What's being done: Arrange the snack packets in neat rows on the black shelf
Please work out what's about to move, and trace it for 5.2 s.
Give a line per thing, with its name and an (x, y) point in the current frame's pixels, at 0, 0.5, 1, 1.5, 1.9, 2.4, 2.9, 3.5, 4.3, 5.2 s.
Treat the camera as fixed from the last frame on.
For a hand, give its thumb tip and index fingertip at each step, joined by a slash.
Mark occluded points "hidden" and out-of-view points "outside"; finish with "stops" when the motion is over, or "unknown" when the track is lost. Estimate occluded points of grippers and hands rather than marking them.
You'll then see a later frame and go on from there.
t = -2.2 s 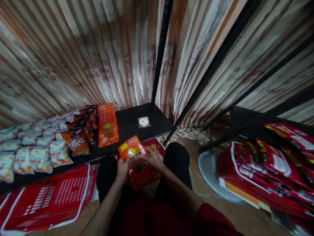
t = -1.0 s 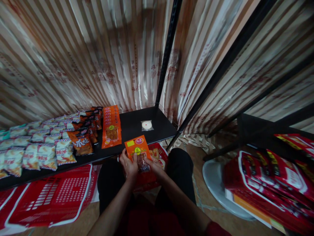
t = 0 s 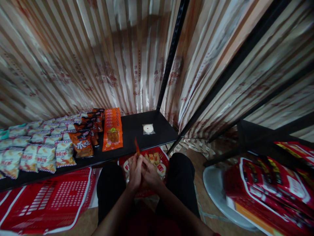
orange snack stick packet: (138, 151) (136, 152) (133, 159) (130, 163) (126, 165) (122, 161) (115, 153) (114, 148) (113, 143) (113, 141)
left hand: (139, 157)/(139, 154) (138, 160)/(138, 155) (132, 158)/(134, 160) (125, 158)/(128, 158) (122, 158)/(124, 158) (118, 161)/(118, 159) (110, 152)/(110, 152) (107, 150)/(105, 146) (107, 146)/(106, 143) (117, 134)/(116, 130)
right hand: (138, 165)/(136, 156) (136, 169)/(134, 156) (139, 165)/(137, 158) (136, 168)/(135, 165) (131, 167)/(130, 163) (129, 162)/(127, 160) (122, 152)/(123, 147) (119, 147)/(120, 141) (118, 141)/(119, 136) (119, 140)/(119, 135)

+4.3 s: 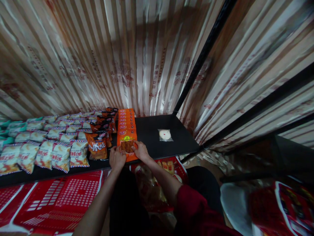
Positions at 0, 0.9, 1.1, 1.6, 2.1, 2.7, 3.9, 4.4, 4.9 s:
left hand: (122, 151)/(119, 146) (132, 138)/(130, 133) (132, 138)/(131, 132) (132, 139)/(131, 133) (133, 140)/(132, 133) (135, 141)/(133, 134) (134, 141)/(133, 133) (134, 139)/(132, 131) (129, 129)/(124, 124)
right hand: (133, 147)/(133, 141) (134, 145)/(134, 139) (134, 145)/(134, 139) (136, 145)/(137, 140) (137, 144)/(136, 141) (138, 134)/(136, 131) (137, 130)/(136, 126) stops

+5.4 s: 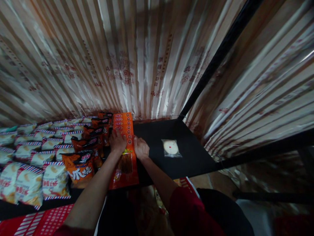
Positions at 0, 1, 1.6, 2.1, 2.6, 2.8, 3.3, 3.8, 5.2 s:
left hand: (123, 135)/(116, 129) (127, 140)/(122, 133) (128, 150)/(126, 140) stops
right hand: (136, 138)/(134, 136) (136, 138)/(133, 136) (135, 138)/(133, 136) (136, 139)/(134, 137) (138, 133)/(137, 130) (135, 129)/(133, 130) (131, 129)/(132, 132) unknown

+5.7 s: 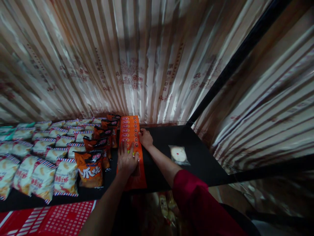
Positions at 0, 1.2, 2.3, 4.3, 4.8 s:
left hand: (135, 153)/(133, 143) (136, 153)/(134, 144) (139, 167)/(138, 158) unknown
right hand: (140, 134)/(140, 131) (141, 168)/(138, 155) (145, 172)/(142, 160) unknown

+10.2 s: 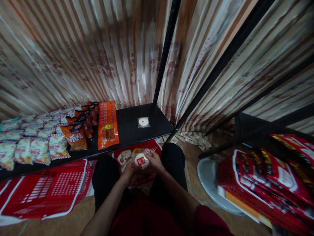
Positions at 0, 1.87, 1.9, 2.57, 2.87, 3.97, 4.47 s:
round white pastry packet with red label: (141, 161) (140, 154) (140, 152) (132, 121) (129, 116) (123, 109) (121, 108)
right hand: (144, 152)/(144, 152) (145, 152)/(144, 154) (145, 151)/(143, 153) (131, 121)/(133, 121) (130, 117)/(131, 117) (127, 110)/(126, 108) (125, 108)/(125, 107)

